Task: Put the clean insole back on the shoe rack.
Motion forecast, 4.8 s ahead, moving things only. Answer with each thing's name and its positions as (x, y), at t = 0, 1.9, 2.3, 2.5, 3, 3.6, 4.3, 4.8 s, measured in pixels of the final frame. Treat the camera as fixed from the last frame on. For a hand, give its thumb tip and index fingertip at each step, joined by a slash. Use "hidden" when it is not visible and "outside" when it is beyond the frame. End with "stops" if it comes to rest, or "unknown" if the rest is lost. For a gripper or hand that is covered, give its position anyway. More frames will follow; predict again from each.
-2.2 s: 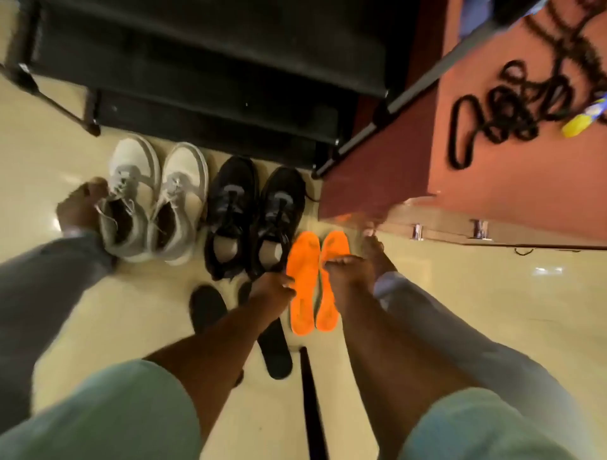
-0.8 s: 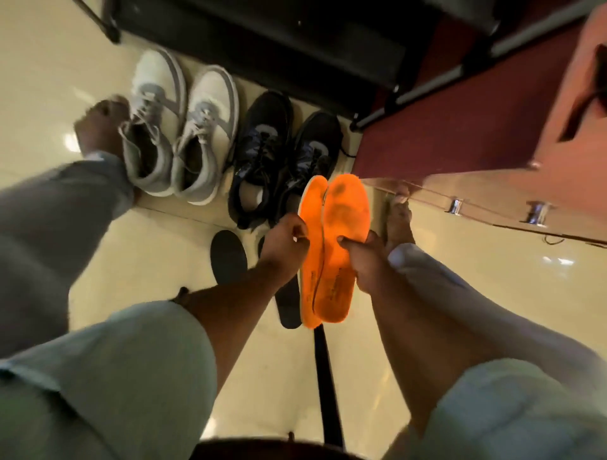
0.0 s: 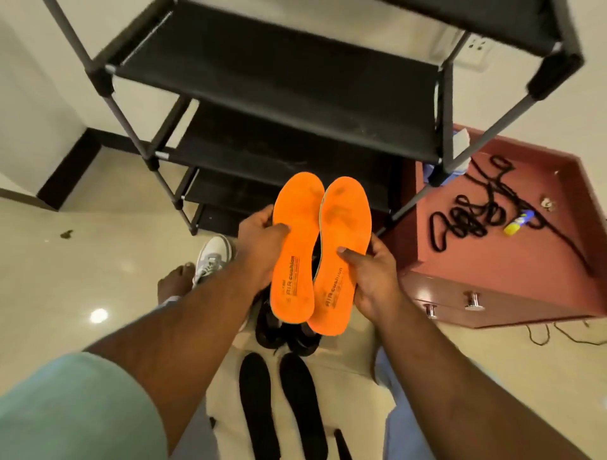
orange insole: (296, 247) hidden (308, 161) stops
orange insole: (340, 254) (352, 168) (346, 168) stops
black insole: (258, 408) (258, 408) (258, 408) (258, 408) (259, 404) (266, 408) (261, 366) (233, 253)
black insole: (304, 406) (304, 406) (304, 406) (304, 406) (298, 390) (295, 406) (293, 370) (265, 242)
right hand: (337, 251)/(351, 230) (349, 171)/(350, 163) (349, 164)/(364, 159) (310, 211)/(309, 211) (296, 377)/(301, 377) (293, 391)/(303, 385) (286, 334)/(287, 333) (253, 228)/(263, 207)

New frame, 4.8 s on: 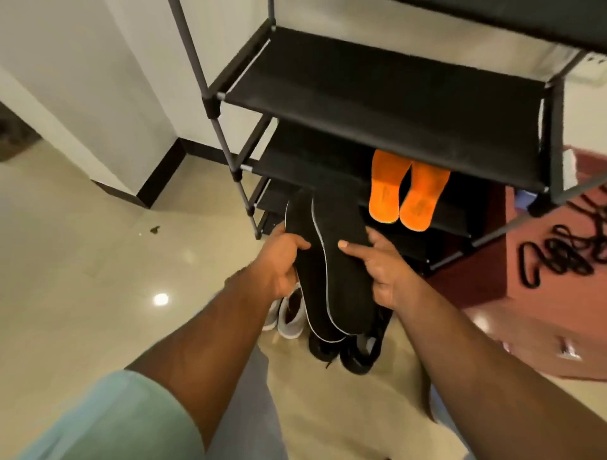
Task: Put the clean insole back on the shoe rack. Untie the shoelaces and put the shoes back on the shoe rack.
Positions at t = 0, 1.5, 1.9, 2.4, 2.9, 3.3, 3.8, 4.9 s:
black insole: (309, 266) (302, 158) (299, 168) stops
black insole: (345, 261) (324, 162) (334, 177) stops
black sneaker: (364, 343) (364, 343) (364, 343) (374, 314) (376, 328) (403, 335) (581, 405) (573, 290)
left hand: (306, 250)/(307, 222) (282, 244)/(274, 240) (361, 264)/(369, 258) (364, 330)/(364, 322) (365, 333)/(370, 319) (408, 346)/(396, 306) (529, 407)/(552, 316) (593, 292)/(571, 284)
right hand: (335, 246)/(343, 225) (332, 154)/(356, 151) (373, 242)/(380, 232) (382, 329)/(386, 329) (391, 332)/(392, 333) (429, 346)/(428, 347) outside outside

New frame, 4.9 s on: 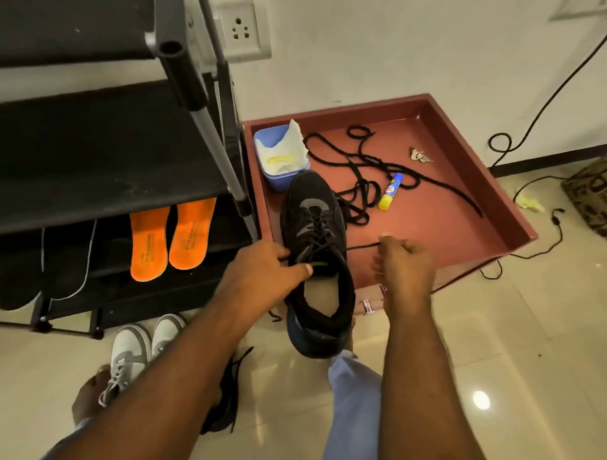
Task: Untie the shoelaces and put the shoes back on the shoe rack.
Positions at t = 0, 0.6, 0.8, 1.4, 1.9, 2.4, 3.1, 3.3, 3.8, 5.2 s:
left hand: (315, 266)/(307, 262) (303, 221)/(309, 214) (304, 219)/(310, 219) (300, 224)/(306, 213) (293, 218)/(298, 220) (298, 230)/(303, 224) (310, 222)/(313, 220) (305, 222)/(311, 224) (300, 236)/(308, 222) (294, 231)/(290, 220)
right hand: (384, 233)/(380, 248) (321, 221)/(318, 210) (322, 217)/(317, 214) (320, 223)/(318, 215) (325, 216)/(321, 215) (317, 232)/(315, 221) (328, 216)/(322, 217) (323, 227)/(318, 218) (324, 227)/(319, 221) (325, 231)/(329, 217)

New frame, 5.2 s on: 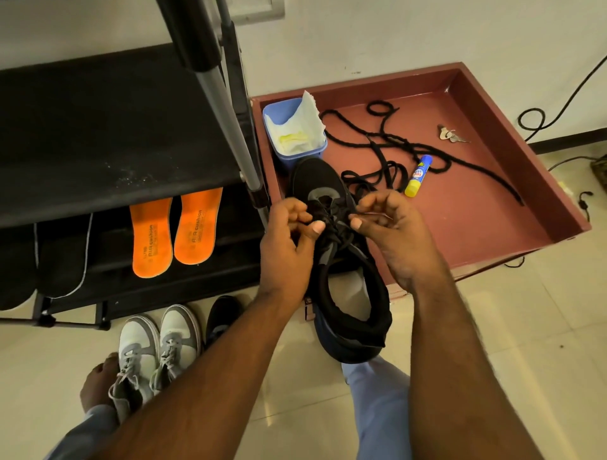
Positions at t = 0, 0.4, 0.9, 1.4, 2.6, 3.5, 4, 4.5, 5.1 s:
left hand: (316, 224)/(312, 212) (325, 228)/(330, 223) (321, 236)/(330, 217) (322, 231)/(325, 215) (300, 221)/(305, 219) (320, 230)/(327, 231) (320, 232)/(327, 216) (312, 233)/(319, 220) (310, 224)/(319, 219)
right hand: (351, 224)/(356, 208) (341, 225)/(341, 221) (348, 227)/(344, 216) (347, 223)/(344, 217) (351, 215)/(348, 208) (347, 222)/(342, 226) (350, 233)/(347, 222) stops

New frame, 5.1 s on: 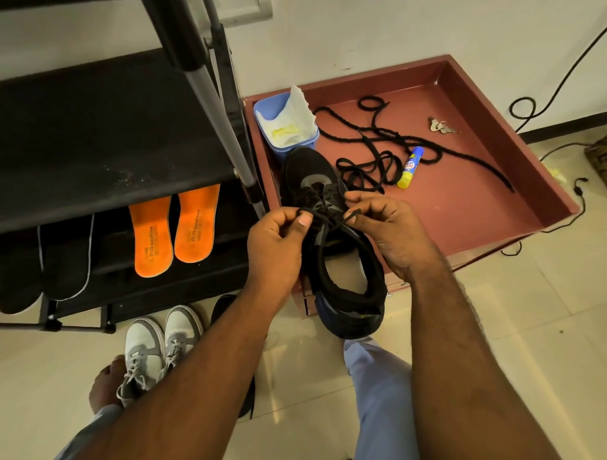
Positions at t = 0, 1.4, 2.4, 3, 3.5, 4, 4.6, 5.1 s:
black sneaker: (334, 242) (336, 240) (330, 241) (330, 241) (329, 243) (330, 244) (334, 295) hidden
left hand: (304, 217)/(313, 211) (319, 217)/(319, 212) (270, 254)/(268, 237) (301, 241)/(306, 245) (269, 248)/(262, 228) (334, 200)/(331, 200) (324, 56)/(348, 83) unknown
right hand: (348, 221)/(345, 215) (347, 214)/(342, 203) (380, 220)/(377, 208) (372, 208)/(368, 208) (397, 206)/(404, 220) (341, 207)/(341, 209) (351, 125)/(331, 101) unknown

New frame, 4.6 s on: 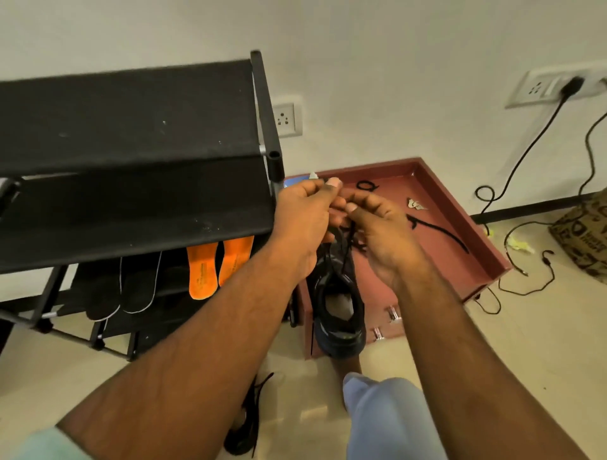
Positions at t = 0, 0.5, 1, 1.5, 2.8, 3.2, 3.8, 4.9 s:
black sneaker: (336, 289) (344, 324) (356, 365) (370, 361) (335, 285) (337, 286) (346, 286) (358, 301)
left hand: (334, 181)/(344, 191) (375, 28)/(372, 14) outside (439, 98)/(396, 55) (322, 270)/(313, 282) (315, 260)/(322, 264) (331, 231)/(335, 232) (354, 215)/(359, 214)
right hand: (346, 207)/(337, 196) (393, 46)/(369, 34) outside outside (347, 274)/(363, 285) (363, 258)/(362, 258) (368, 235)/(374, 240) (374, 216)/(359, 211)

